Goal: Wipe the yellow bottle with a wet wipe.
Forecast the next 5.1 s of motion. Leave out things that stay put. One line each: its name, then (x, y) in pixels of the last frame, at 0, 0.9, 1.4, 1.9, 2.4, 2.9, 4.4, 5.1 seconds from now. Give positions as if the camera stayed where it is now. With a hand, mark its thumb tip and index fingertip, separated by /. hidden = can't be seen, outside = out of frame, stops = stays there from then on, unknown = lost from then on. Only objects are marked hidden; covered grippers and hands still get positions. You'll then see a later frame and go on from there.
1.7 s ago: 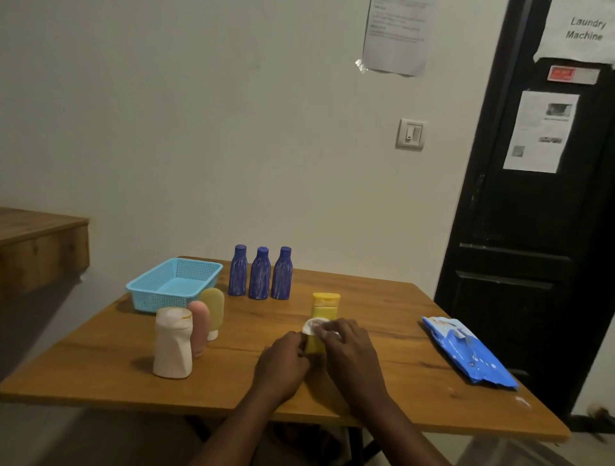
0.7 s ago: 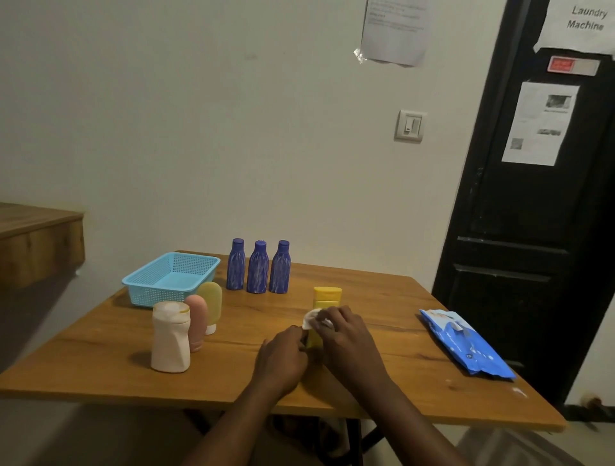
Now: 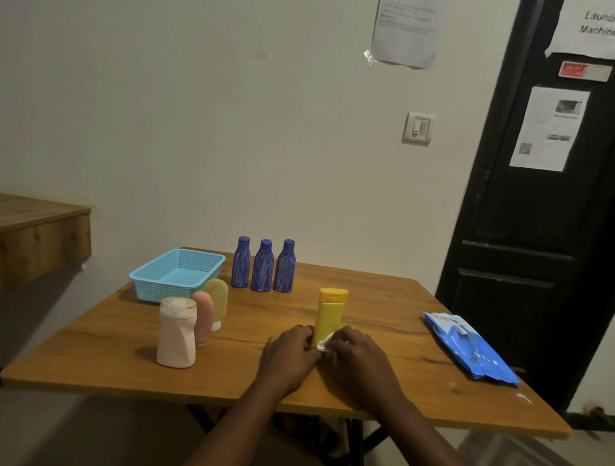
white wet wipe: (324, 343) (334, 289) (341, 287) (342, 333) (340, 307) hidden (334, 345) (336, 333)
left hand: (325, 345)/(320, 335) (332, 346)/(321, 333) (333, 345)/(320, 336) (336, 352)/(317, 308) (330, 341)/(324, 306) (331, 340)/(323, 308) (331, 340)/(324, 309) (322, 332)/(322, 310)
right hand: (326, 357)/(320, 345) (339, 306)/(336, 288) (348, 305)/(342, 284) (344, 337)/(328, 334) (337, 317)/(333, 297) (344, 317)/(315, 324) (350, 319)/(311, 337) (353, 312)/(319, 326)

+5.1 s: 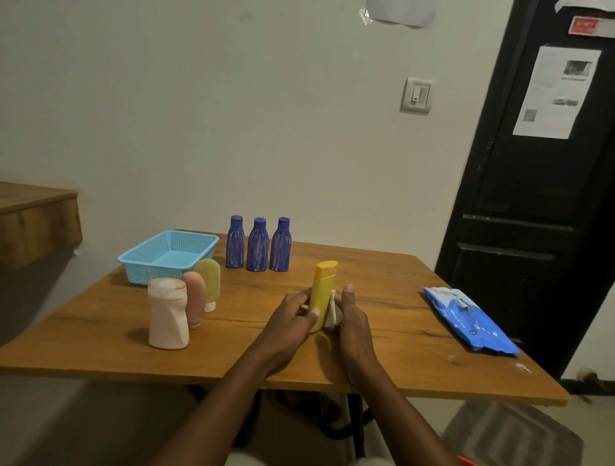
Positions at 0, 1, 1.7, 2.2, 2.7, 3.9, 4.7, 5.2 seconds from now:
yellow bottle: (322, 294) (324, 290) (324, 297) (319, 292) (322, 292) (320, 296) (232, 308) (217, 303)
white wet wipe: (332, 309) (343, 277) hidden hidden (308, 286) (337, 313) (257, 308) (243, 304)
left hand: (319, 309)/(319, 287) (314, 307)/(324, 298) (317, 308)/(320, 290) (324, 323)/(315, 281) (325, 318)/(320, 289) (331, 327)/(320, 303) (245, 337)/(220, 305) (230, 353)/(208, 316)
right hand: (350, 287)/(315, 303) (314, 294)/(343, 268) (335, 277)/(320, 284) (325, 294)/(311, 295) (339, 274)/(307, 287) (317, 305)/(323, 297) (232, 311)/(237, 319) (217, 304)/(222, 304)

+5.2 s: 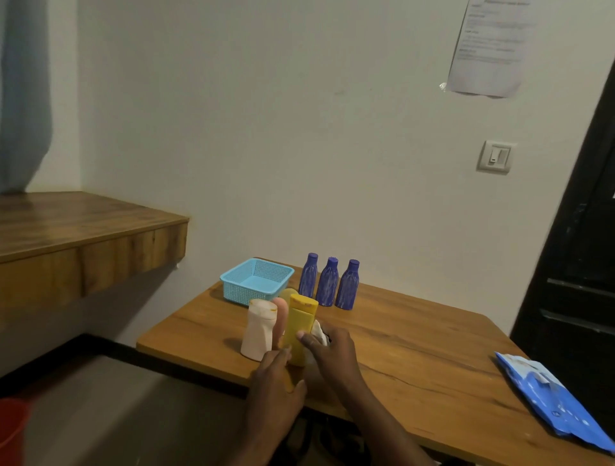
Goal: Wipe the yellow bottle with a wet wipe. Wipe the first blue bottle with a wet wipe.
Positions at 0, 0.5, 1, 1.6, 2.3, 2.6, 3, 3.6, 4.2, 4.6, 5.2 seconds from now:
yellow bottle: (299, 329) (295, 307) stops
white wet wipe: (319, 333) (330, 333) (387, 333) (374, 313) (374, 318) (402, 327) (420, 333) (416, 337) (419, 359) (425, 329) (422, 336)
blue bottle: (348, 285) (348, 285) (348, 285) (353, 285) (353, 289) (374, 307) (391, 341) (397, 339) (401, 341) (403, 330) (398, 353)
left hand: (305, 375)/(290, 339) (318, 375)/(305, 339) (382, 331)/(379, 307) (365, 268)/(363, 265) (364, 270)/(364, 263) (389, 283)/(383, 279) (411, 311)/(403, 307) (417, 316)/(400, 323) (422, 323)/(409, 320) stops
right hand: (299, 329)/(301, 330) (311, 329)/(314, 331) (387, 335)/(383, 323) (379, 311)/(376, 304) (381, 316)/(379, 307) (407, 327)/(409, 315) (426, 331)/(424, 317) (400, 347)/(418, 329) (407, 355)/(410, 344) (410, 328)/(419, 316) (434, 324)/(397, 330)

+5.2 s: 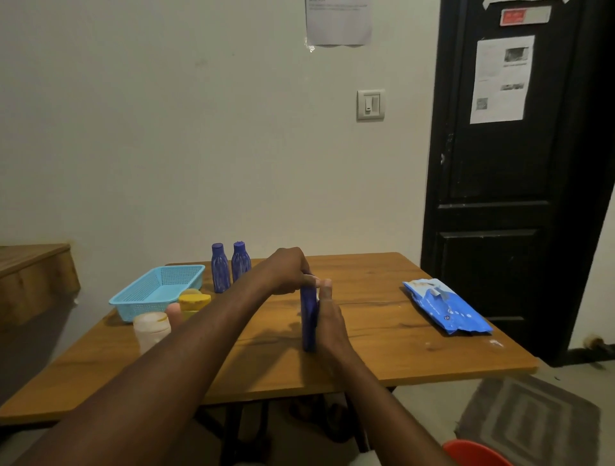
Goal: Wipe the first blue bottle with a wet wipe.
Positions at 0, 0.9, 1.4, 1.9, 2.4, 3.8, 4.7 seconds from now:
white wet wipe: (319, 293) (322, 315) (319, 319) (319, 291) (311, 334) (317, 324) (316, 327)
left hand: (318, 279)/(310, 282) (319, 280)/(309, 284) (319, 279)/(310, 283) (312, 280)/(313, 278) (318, 282)/(313, 281) (314, 282)/(307, 284) (303, 281)/(316, 267)
right hand: (325, 279)/(300, 295) (310, 307)/(301, 317) (324, 288)/(301, 323) (309, 301)/(313, 285) (293, 354)/(311, 322) (282, 357)/(318, 310) (315, 330)/(312, 316)

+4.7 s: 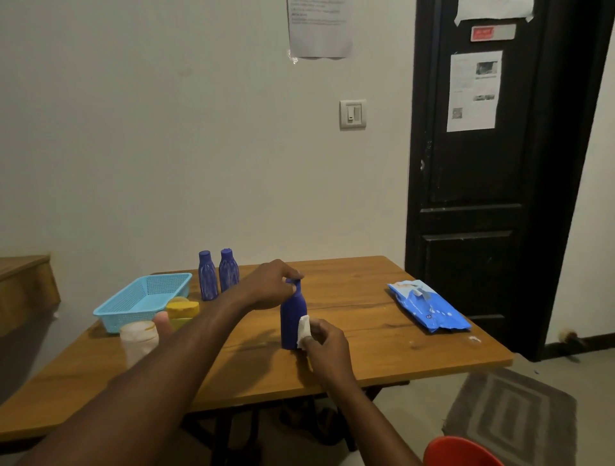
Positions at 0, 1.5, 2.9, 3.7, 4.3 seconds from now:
white wet wipe: (304, 331) (285, 308) (295, 304) (299, 325) hidden
blue bottle: (292, 316) (281, 329) (285, 323) (287, 315) (286, 307)
left hand: (290, 286)/(303, 272) (283, 286)/(289, 282) stops
right hand: (303, 333)/(299, 320) (275, 300)/(293, 284) (296, 298)/(284, 304) (281, 326)/(279, 329) (262, 321)/(284, 285)

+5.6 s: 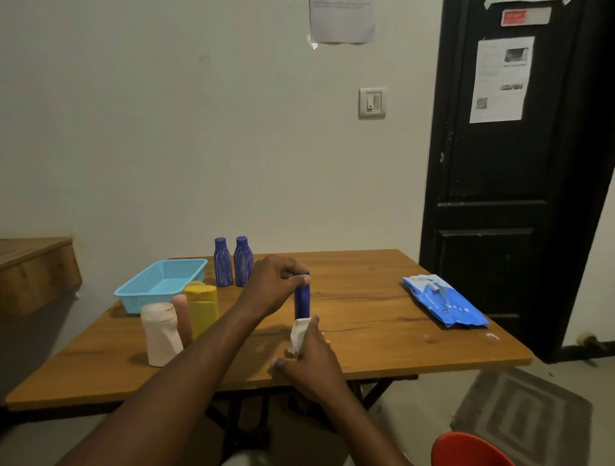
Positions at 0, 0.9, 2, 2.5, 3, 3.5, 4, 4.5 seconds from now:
white wet wipe: (299, 335) hidden (317, 321) (303, 314) (308, 274) (307, 317) (289, 317) (288, 319)
blue bottle: (303, 304) (301, 297) (295, 307) (295, 297) (295, 310) (294, 304) (255, 287) (228, 299)
left hand: (306, 277)/(307, 272) (304, 275)/(306, 268) (296, 277)/(300, 269) (302, 273)/(298, 272) (305, 275)/(305, 275) (303, 274)/(298, 271) (255, 258)/(261, 246) (221, 274)/(238, 263)
right hand: (267, 360)/(315, 310) (261, 317)/(301, 287) (318, 318)/(308, 319) (265, 330)/(300, 301) (278, 293)/(295, 268) (294, 328)/(296, 319) (293, 320)/(284, 313) (291, 321)/(284, 312)

